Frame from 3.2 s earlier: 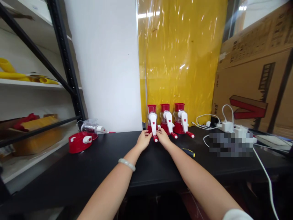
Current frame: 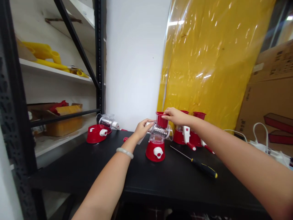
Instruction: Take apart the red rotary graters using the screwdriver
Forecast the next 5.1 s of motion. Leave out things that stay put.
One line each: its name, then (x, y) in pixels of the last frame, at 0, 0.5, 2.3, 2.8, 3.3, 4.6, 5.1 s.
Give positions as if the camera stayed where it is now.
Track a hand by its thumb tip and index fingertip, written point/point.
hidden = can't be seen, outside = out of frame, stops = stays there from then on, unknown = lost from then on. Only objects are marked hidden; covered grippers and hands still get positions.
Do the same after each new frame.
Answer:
red food pusher: (162, 119) (174, 99) hidden hidden hidden hidden hidden
steel grating drum: (160, 131) (160, 131) (160, 131) (160, 131) (160, 131) (166, 129) (165, 130)
left hand: (154, 123)/(154, 123) (152, 123)/(150, 128) (148, 121)/(145, 128) (148, 121)/(145, 128) (148, 121)/(145, 128) (151, 122)/(151, 127) (150, 122)/(152, 126)
right hand: (162, 117)/(165, 120) (177, 97)/(176, 100) (168, 139)/(164, 130) unknown

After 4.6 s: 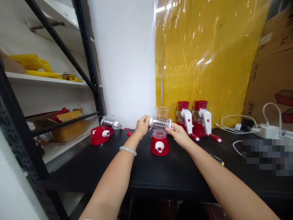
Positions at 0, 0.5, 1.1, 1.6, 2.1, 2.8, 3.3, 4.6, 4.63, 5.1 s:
white crank handle with red grip: (140, 130) (141, 130) (143, 131) (143, 131) (140, 137) (140, 131) (139, 129) (144, 129) stops
right hand: (165, 128)/(163, 125) (164, 128)/(164, 127) (164, 129)/(165, 127) (165, 128)/(167, 129) (165, 126)/(163, 125) (164, 124)/(160, 125) (164, 125)/(159, 125) (172, 119)/(166, 121) (172, 117)/(165, 121) (165, 125)/(160, 123)

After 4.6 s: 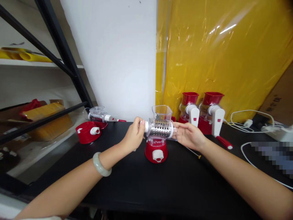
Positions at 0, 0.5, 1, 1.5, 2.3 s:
clear plastic grater housing: (160, 125) (160, 125) (171, 125) (162, 125) (159, 126)
white crank handle with red grip: (136, 137) (134, 136) (129, 142) (124, 148) (132, 150)
steel grating drum: (160, 128) (161, 128) (173, 129) (164, 129) (190, 130)
right hand: (176, 125)/(166, 127) (165, 136)/(159, 129) (173, 130)/(167, 126) (167, 135)/(163, 130) (199, 127)/(194, 131)

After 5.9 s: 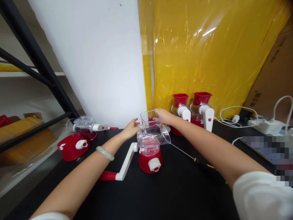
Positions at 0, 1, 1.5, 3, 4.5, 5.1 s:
red grater base with white knob: (151, 161) (152, 163) (153, 160) (153, 156) (123, 132) (120, 131)
clear plastic grater housing: (152, 131) (155, 131) (155, 132) (180, 131) (160, 142) (159, 142)
left hand: (145, 127)/(141, 119) (154, 163)/(143, 129) (153, 169)/(143, 149) (158, 158)/(147, 131) (125, 127)/(122, 122) (123, 126)/(120, 121)

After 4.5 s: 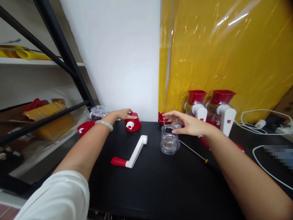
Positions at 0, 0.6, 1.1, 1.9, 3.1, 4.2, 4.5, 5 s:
clear plastic grater housing: (170, 137) (169, 138) (169, 140) (167, 138) (163, 134) (164, 135) (161, 133) (146, 129)
black and yellow screwdriver: (206, 161) (206, 161) (206, 161) (206, 161) (206, 161) (206, 161) (209, 161) (201, 142)
left hand: (136, 119)/(132, 113) (134, 118)/(130, 113) (136, 117)/(133, 114) (174, 145)/(162, 112) (154, 119)/(161, 124) (160, 145)/(167, 126) (156, 139)/(162, 122) (149, 136)/(152, 116)
right hand: (173, 133)/(163, 116) (172, 134)/(162, 118) (172, 136)/(162, 120) (167, 135)/(161, 116) (167, 150)/(167, 126) (212, 166)/(216, 160) (209, 165)/(212, 163) (206, 151)/(203, 141)

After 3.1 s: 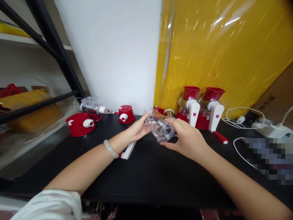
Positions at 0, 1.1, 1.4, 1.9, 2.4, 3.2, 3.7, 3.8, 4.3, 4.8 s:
clear plastic grater housing: (159, 126) (160, 127) (157, 125) (143, 121) (148, 135) (136, 131) (152, 132) (152, 133) (146, 134) (143, 137)
black and yellow screwdriver: (197, 151) (197, 151) (197, 151) (191, 134) (206, 132) (189, 126) (199, 129) (200, 129) (192, 130) (185, 131)
left hand: (151, 112)/(156, 117) (156, 137)/(163, 119) (152, 132)/(158, 115) (146, 128)/(149, 109) (151, 142)/(151, 122) (143, 135)/(143, 122) (157, 137)/(159, 121) (157, 136)/(158, 121) (151, 138)/(153, 124) (147, 139)/(148, 123)
right hand: (163, 141)/(164, 119) (201, 155)/(205, 150) (198, 155)/(200, 153) (197, 142)/(195, 133) (212, 137)/(209, 130) (194, 131)/(193, 126) (205, 133)/(203, 129) (206, 133)/(204, 129) (198, 134)/(195, 131) (191, 129)/(189, 124)

